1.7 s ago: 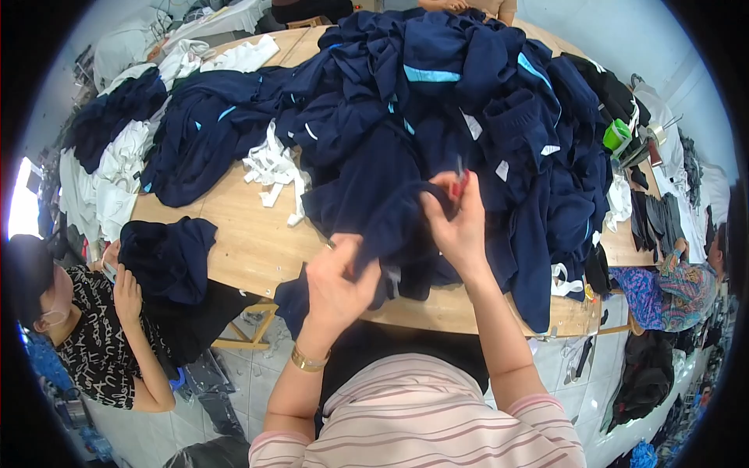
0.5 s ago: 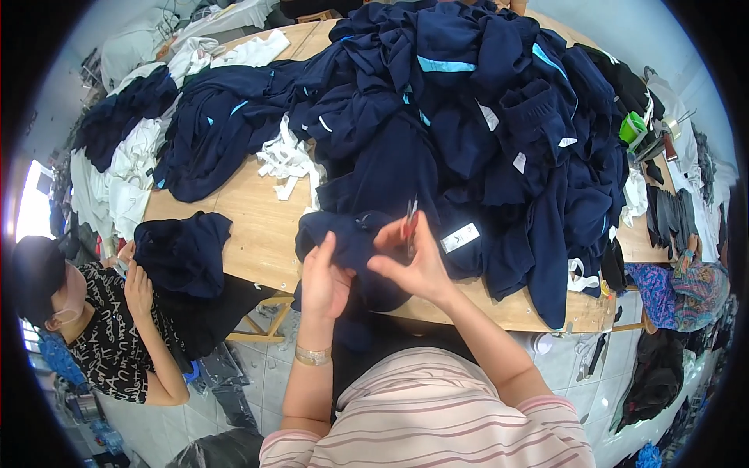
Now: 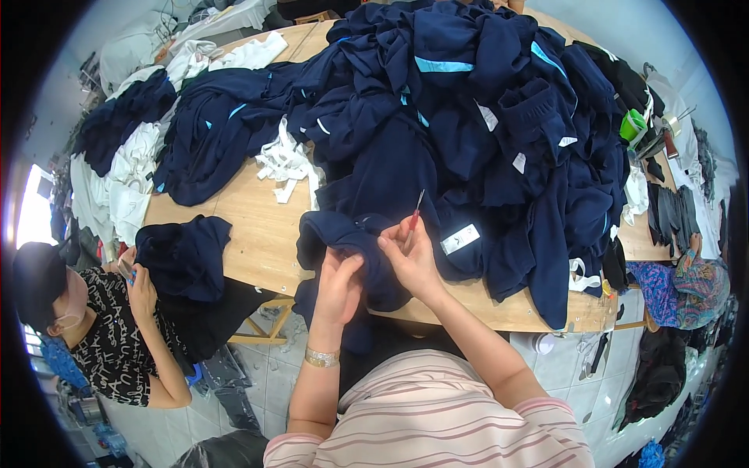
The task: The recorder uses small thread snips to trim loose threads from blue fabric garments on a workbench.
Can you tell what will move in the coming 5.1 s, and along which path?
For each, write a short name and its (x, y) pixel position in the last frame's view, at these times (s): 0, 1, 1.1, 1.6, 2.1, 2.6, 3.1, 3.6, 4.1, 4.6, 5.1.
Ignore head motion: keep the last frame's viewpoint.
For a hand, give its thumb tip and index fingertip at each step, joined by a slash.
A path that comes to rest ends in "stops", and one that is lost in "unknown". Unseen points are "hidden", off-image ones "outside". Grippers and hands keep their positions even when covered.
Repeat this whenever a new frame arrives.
red-handled thread snips: (415, 215) (378, 236) (381, 232) (457, 214) (430, 219) (433, 203) (417, 229) (438, 277) (442, 293) stops
navy blue trousers: (351, 255) (334, 253) (334, 252) (352, 263) (360, 248) (353, 246) (353, 247) (336, 256) (336, 255) (288, 262) (315, 299)
left hand: (355, 257)/(353, 232) (376, 268)/(366, 255) (377, 270)/(367, 254) (307, 225)/(334, 216) (324, 220)/(354, 219) (384, 263)/(384, 251) (389, 267)/(379, 244) (276, 238)/(322, 220) (289, 234)/(323, 217) (216, 206)/(248, 185) (262, 345)/(307, 323)
right hand: (380, 237)/(397, 233) (365, 255)/(383, 238) (371, 249)/(385, 237) (410, 249)/(434, 238) (393, 246)/(413, 239) (396, 218)/(413, 214) (392, 245)/(406, 237) (437, 285)/(448, 277) (341, 309)/(341, 293) (335, 365)/(318, 349) (359, 262)/(344, 237)

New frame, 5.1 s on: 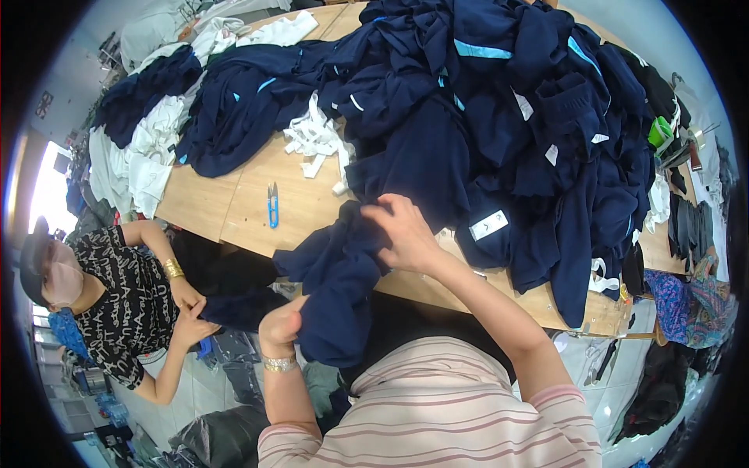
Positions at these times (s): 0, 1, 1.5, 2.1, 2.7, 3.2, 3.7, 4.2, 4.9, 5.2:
red-handled thread snips: (479, 274) (479, 274) (479, 274) (479, 274) (479, 274) (479, 274) (458, 271) (462, 281) (428, 215) (432, 208)
navy blue trousers: (339, 275) (291, 248) (307, 219) (360, 226) (368, 259) (379, 262) (383, 257) (376, 263) (379, 269) (382, 270)
left hand: (282, 319)/(328, 300) (228, 163)/(272, 165) (285, 198)/(280, 168) (298, 206)/(319, 193) (338, 237)/(350, 229) (371, 250)/(372, 229) (364, 242)/(359, 233) (369, 240)/(355, 217) (378, 252)/(370, 237) (379, 250)/(375, 229)
right hand: (387, 241)/(374, 215) (312, 207)/(321, 170) (384, 111)/(372, 96) (426, 107)/(422, 92) (380, 248)/(390, 243) (414, 245)/(416, 239) (463, 283)/(470, 271) (467, 286)/(467, 276) (404, 233)/(406, 239) (411, 222)/(414, 234)

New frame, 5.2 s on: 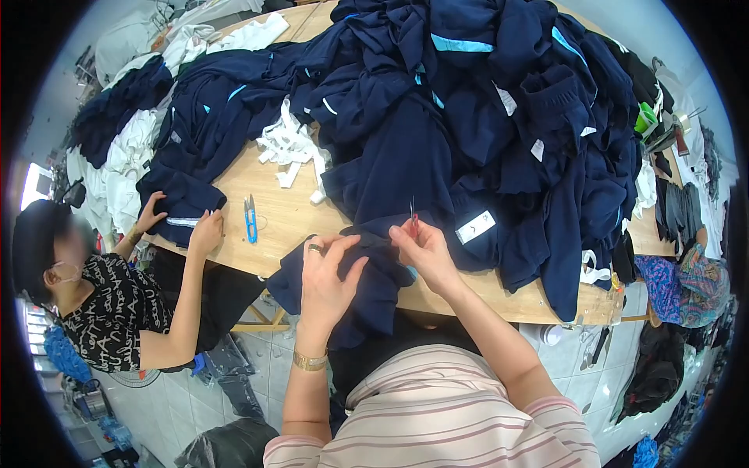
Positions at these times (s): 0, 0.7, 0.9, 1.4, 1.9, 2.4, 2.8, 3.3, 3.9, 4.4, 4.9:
red-handled thread snips: (413, 218) (391, 251) (407, 234) (410, 236) (410, 236) (417, 233) (417, 266) (409, 261) (414, 253) (420, 272) (425, 238)
navy blue trousers: (365, 281) (363, 285) (366, 285) (372, 290) (372, 292) (372, 292) (371, 290) (369, 291) (369, 291) (378, 291) (383, 285)
left hand: (361, 261)/(355, 240) (364, 262)/(359, 249) (372, 260)/(368, 245) (384, 260)/(381, 229) (386, 263)/(387, 250) (383, 265)/(395, 251) (382, 267)/(393, 248) (384, 267)/(394, 248) (374, 272)/(364, 239) (376, 267)/(372, 260) (386, 270)/(382, 258)
right hand: (392, 229)/(396, 241) (376, 251)/(379, 251) (386, 244)/(386, 252) (393, 242)/(401, 249) (397, 243)/(403, 247) (399, 243)/(407, 246) (410, 271)/(419, 270) (396, 268)/(416, 273) (391, 269)/(394, 261) (396, 271)/(397, 255) (400, 250)/(401, 251)

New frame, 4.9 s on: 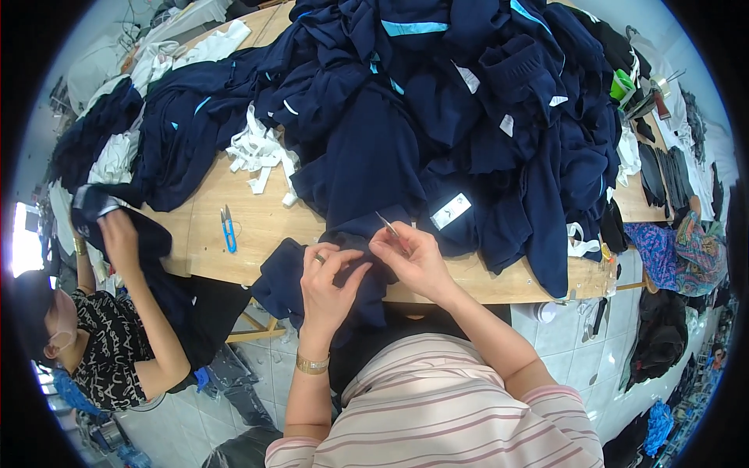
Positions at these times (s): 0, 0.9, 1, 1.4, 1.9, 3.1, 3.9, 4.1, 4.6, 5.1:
red-handled thread snips: (393, 232) (375, 251) (372, 251) (370, 251) (385, 233) (427, 257) (447, 235) (419, 244) (410, 237) (468, 206)
navy blue trousers: (360, 282) (353, 283) (353, 283) (353, 283) (346, 278) (344, 269) (350, 267) (355, 268) (357, 268) (351, 279)
left hand: (363, 266)/(357, 255) (347, 238)/(345, 239) (347, 239)/(345, 238) (347, 238)/(346, 237) (297, 231)/(305, 230) (287, 252)/(306, 233) (327, 275)/(292, 234) (345, 283)/(304, 225) (331, 270)/(306, 216) (468, 366)/(475, 342)
right hand: (373, 245)/(375, 246) (380, 247)/(403, 261) (376, 249)/(401, 261) (375, 249)/(398, 258) (383, 241)/(396, 247) (408, 253)/(407, 239) (421, 241)/(423, 226) (392, 251)/(390, 236) (385, 244)/(386, 241) (433, 223)/(433, 213)

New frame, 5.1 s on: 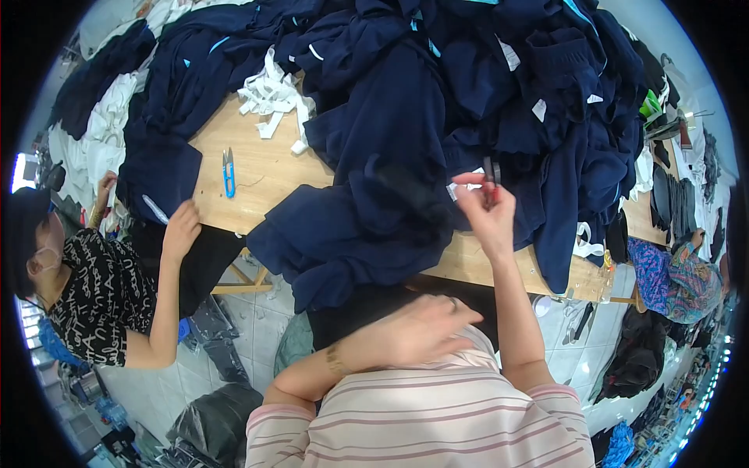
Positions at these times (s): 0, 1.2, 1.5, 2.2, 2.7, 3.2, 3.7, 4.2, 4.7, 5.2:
red-handled thread snips: (490, 181) (495, 185) (463, 198) (382, 232) (378, 234) (459, 165) (492, 152) (546, 189) (530, 221) (460, 215)
navy blue trousers: (357, 236) (358, 235) (354, 239) (341, 221) (340, 221) (357, 225) (387, 222) (400, 205) (401, 221) (361, 224)
left hand: (467, 346)/(476, 322) (357, 267)/(349, 245) (356, 249)/(356, 244) (361, 255)/(357, 240) (367, 259)/(365, 242) (319, 236)/(308, 222) (389, 204)/(350, 174) (302, 214)/(299, 198) (405, 217)/(398, 215) (315, 257)/(296, 250)
right hand: (452, 192)/(453, 182) (460, 177)/(461, 180) (391, 221)/(387, 215) (376, 245)/(398, 233) (378, 246)/(401, 232) (423, 179)/(446, 169) (459, 154)/(472, 166) (519, 184)/(527, 195) (497, 218)/(513, 227) (440, 215)/(452, 209)

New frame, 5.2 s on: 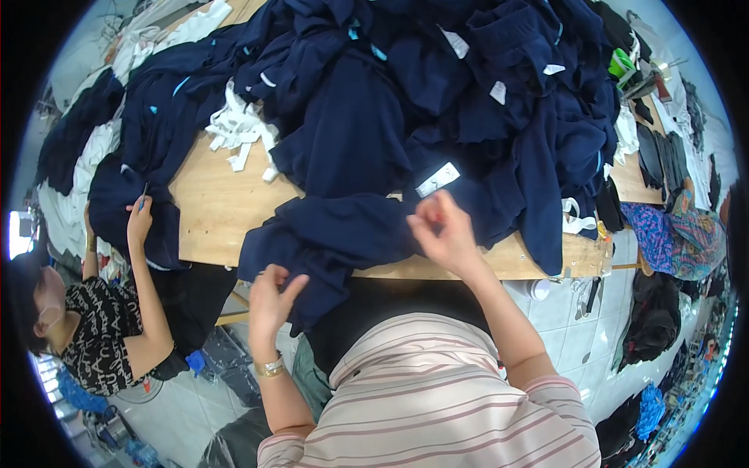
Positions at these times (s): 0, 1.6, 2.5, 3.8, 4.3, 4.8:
red-handled thread snips: (433, 215) (455, 215) (369, 216) (387, 218) (389, 229) (375, 222)
navy blue trousers: (339, 240) (344, 248) (325, 243) (329, 230) (343, 225) (336, 219)
left hand: (301, 278)/(282, 274) (340, 275)/(328, 288) (303, 248)/(317, 247) (336, 223)/(375, 211) (295, 218)/(312, 209) (306, 222)/(321, 213)
right hand: (412, 219)/(424, 211) (435, 232)/(450, 217) (345, 257)/(354, 233) (364, 207)/(381, 202) (363, 247)/(380, 228) (361, 235)/(388, 227)

